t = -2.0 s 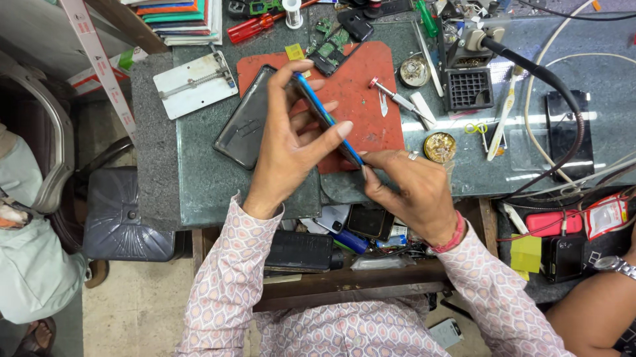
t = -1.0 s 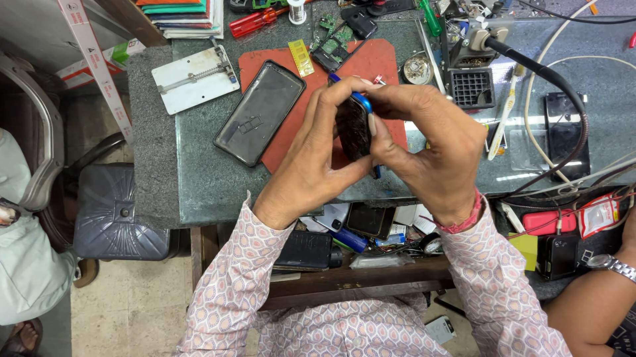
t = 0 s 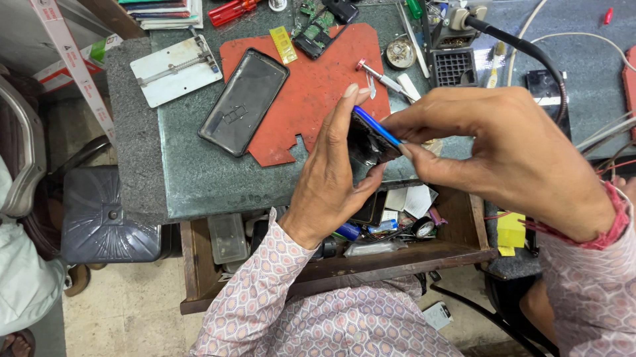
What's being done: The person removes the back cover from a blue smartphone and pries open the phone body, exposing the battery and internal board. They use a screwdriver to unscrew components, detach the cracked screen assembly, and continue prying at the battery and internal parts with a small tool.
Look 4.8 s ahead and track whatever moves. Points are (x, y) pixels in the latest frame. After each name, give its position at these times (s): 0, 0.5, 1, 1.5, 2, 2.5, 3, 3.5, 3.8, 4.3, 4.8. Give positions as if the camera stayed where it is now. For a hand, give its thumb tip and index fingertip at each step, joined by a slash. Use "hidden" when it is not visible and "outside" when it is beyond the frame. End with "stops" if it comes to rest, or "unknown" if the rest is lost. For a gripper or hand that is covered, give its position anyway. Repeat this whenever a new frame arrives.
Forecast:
smartphone body with yellow battery: (372, 141) (373, 147) (379, 149) (403, 177) (417, 192) (357, 143) (316, 110) (314, 107) stops
blue phone back frame: (379, 129) (380, 132) (378, 125) (410, 172) (418, 180) (345, 132) (312, 102) (312, 103) (309, 105) (310, 108) (319, 104)
left hand: (384, 165)/(347, 90) (385, 169)/(358, 105) (387, 166)/(364, 106) (387, 174)/(364, 131) (403, 181)/(417, 162) (383, 173)/(338, 101) (290, 129)/(332, 86) (289, 111)/(326, 89) (305, 117)/(320, 90) (321, 124)/(311, 88) (333, 129)/(321, 84)
right hand: (412, 154)/(390, 119) (403, 154)/(399, 125) (386, 134)/(385, 115) (391, 158)/(407, 139) (453, 209)/(466, 199) (440, 128)/(440, 113) (346, 181)/(342, 155) (339, 174)/(343, 156) (347, 161)/(344, 145) (350, 160)/(347, 136) (364, 151)/(353, 124)

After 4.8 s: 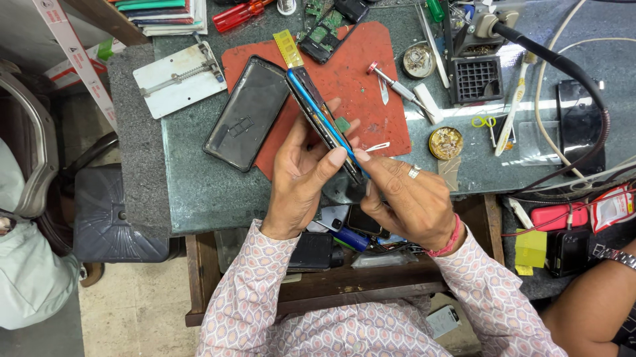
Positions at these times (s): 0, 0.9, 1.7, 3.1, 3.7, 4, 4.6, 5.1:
smartphone body with yellow battery: (320, 129) (323, 130) (320, 138) (268, 165) (255, 168) (215, 168) (183, 168) (180, 165)
blue phone back frame: (328, 121) (331, 122) (370, 107) (381, 93) stops
left hand: (343, 154)/(330, 101) (319, 147)/(334, 111) (321, 157)/(327, 120) (247, 187)/(275, 137) (235, 192)/(263, 136) (193, 201)/(223, 135) (163, 199)/(176, 138) (161, 197)/(176, 137)
right hand: (375, 174)/(364, 150) (378, 165)/(363, 142) (395, 150)/(425, 107) (407, 125)/(416, 124) (337, 123)/(346, 122) (323, 118)/(329, 114) (264, 118)/(267, 115) (348, 74)/(343, 74)

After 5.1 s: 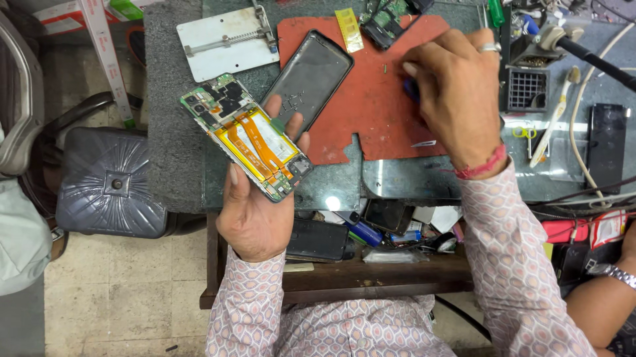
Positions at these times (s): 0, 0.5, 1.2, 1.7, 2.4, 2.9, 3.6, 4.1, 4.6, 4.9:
smartphone body with yellow battery: (245, 137) (265, 134) (274, 139) (278, 148) (253, 149) (410, 100) (304, 192) (338, 185) (317, 193) (346, 167)
blue phone back frame: (411, 89) (411, 89) (411, 89) (460, 114) (322, 50) (331, 72) stops
red work mat: (366, 91) (366, 91) (366, 91) (366, 91) (366, 91) (366, 91) (366, 91) (384, 95) (383, 137) (413, 136)
left hand: (231, 168)/(238, 106) (249, 161)/(266, 99) (241, 159)/(274, 107) (250, 166)/(275, 113) (218, 171)/(244, 117) (374, 93)/(431, 78) (314, 198)/(325, 178) (354, 205)/(344, 163) (330, 215)/(318, 171) (315, 144)/(368, 145)
right hand: (418, 67)/(412, 66) (382, 60)/(392, 60) (484, 9)/outside (453, 75)/(461, 60) (372, 21)/(370, 4) outside (432, 190)/(433, 170) (409, 183)/(404, 168) (398, 217)/(386, 194) (412, 172)/(416, 156)

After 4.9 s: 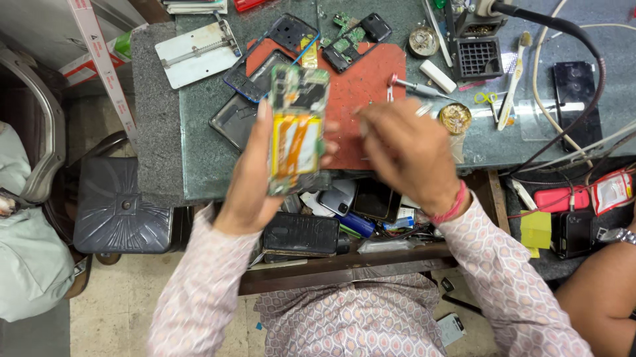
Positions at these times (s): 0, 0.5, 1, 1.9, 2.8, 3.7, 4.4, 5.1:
smartphone body with yellow battery: (296, 131) (321, 83) (318, 47) (325, 92) (346, 104) (342, 105) stops
silver precision screwdriver with red cap: (421, 89) (421, 59) stops
left hand: (259, 108)/(318, 111) (283, 65)/(333, 58) (279, 27)/(334, 22) (287, 74)/(342, 68) (313, 85)/(369, 94) (304, 84)/(366, 92) (302, 85)/(365, 88) (305, 91)/(359, 95)
right hand: (365, 134)/(363, 115) (423, 66)/(425, 57) (404, 64)/(405, 46) (388, 98)/(387, 100) (400, 88)/(405, 84) (402, 90)/(401, 91) (456, 226)/(448, 213) (376, 107)/(384, 87)

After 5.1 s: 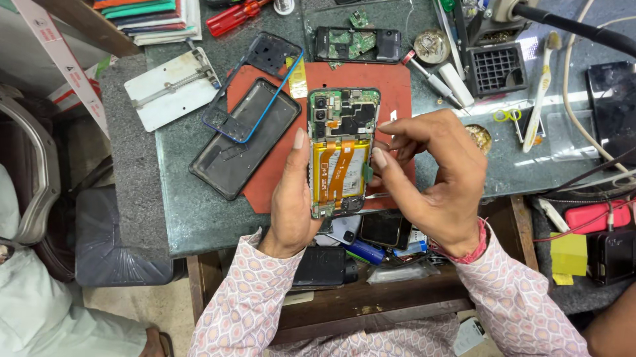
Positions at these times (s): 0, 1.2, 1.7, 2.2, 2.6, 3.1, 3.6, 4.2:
smartphone body with yellow battery: (342, 152) (346, 159) (336, 151) (334, 145) (335, 146) (337, 148) (342, 153) (327, 150)
left hand: (296, 134)/(361, 132) (302, 148)/(361, 141) (287, 136)/(355, 126) (286, 132)/(351, 125) (286, 133)/(351, 127) (291, 136)/(353, 124) (296, 137)/(361, 127) (281, 139)/(353, 130)
right hand: (382, 151)/(391, 129) (372, 165)/(381, 145) (375, 161)/(384, 139) (378, 158)/(383, 136) (378, 156)/(382, 141) (380, 157)/(384, 146) (387, 163)/(384, 138) (474, 110)/(467, 89)

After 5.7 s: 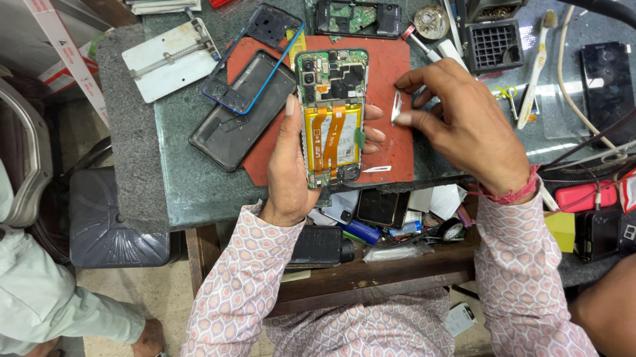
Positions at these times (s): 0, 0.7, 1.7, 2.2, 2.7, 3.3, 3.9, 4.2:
smartphone body with yellow battery: (332, 117) (345, 128) (342, 124) (337, 119) (329, 123) stops
large scalpel blade: (396, 107) (422, 82) (421, 75) (405, 115) (367, 221) (310, 220) (311, 221) (306, 218)
small pointed scalpel blade: (378, 170) (378, 170) (378, 170) (378, 170) (378, 170) (372, 173) (378, 177) (328, 207)
left hand: (283, 101)/(360, 96) (299, 106)/(373, 107) (302, 104)/(367, 105) (337, 107)/(318, 76) (364, 230)/(364, 213) (312, 230)/(326, 222) (313, 227)/(327, 226) (311, 222)/(324, 223)
right hand: (395, 120)/(403, 82) (431, 78)/(452, 59) (432, 74)/(447, 74) (417, 112)/(432, 112) (370, 220)/(370, 221) (384, 189)/(374, 178) (376, 188)/(382, 183) (343, 220)/(333, 210)

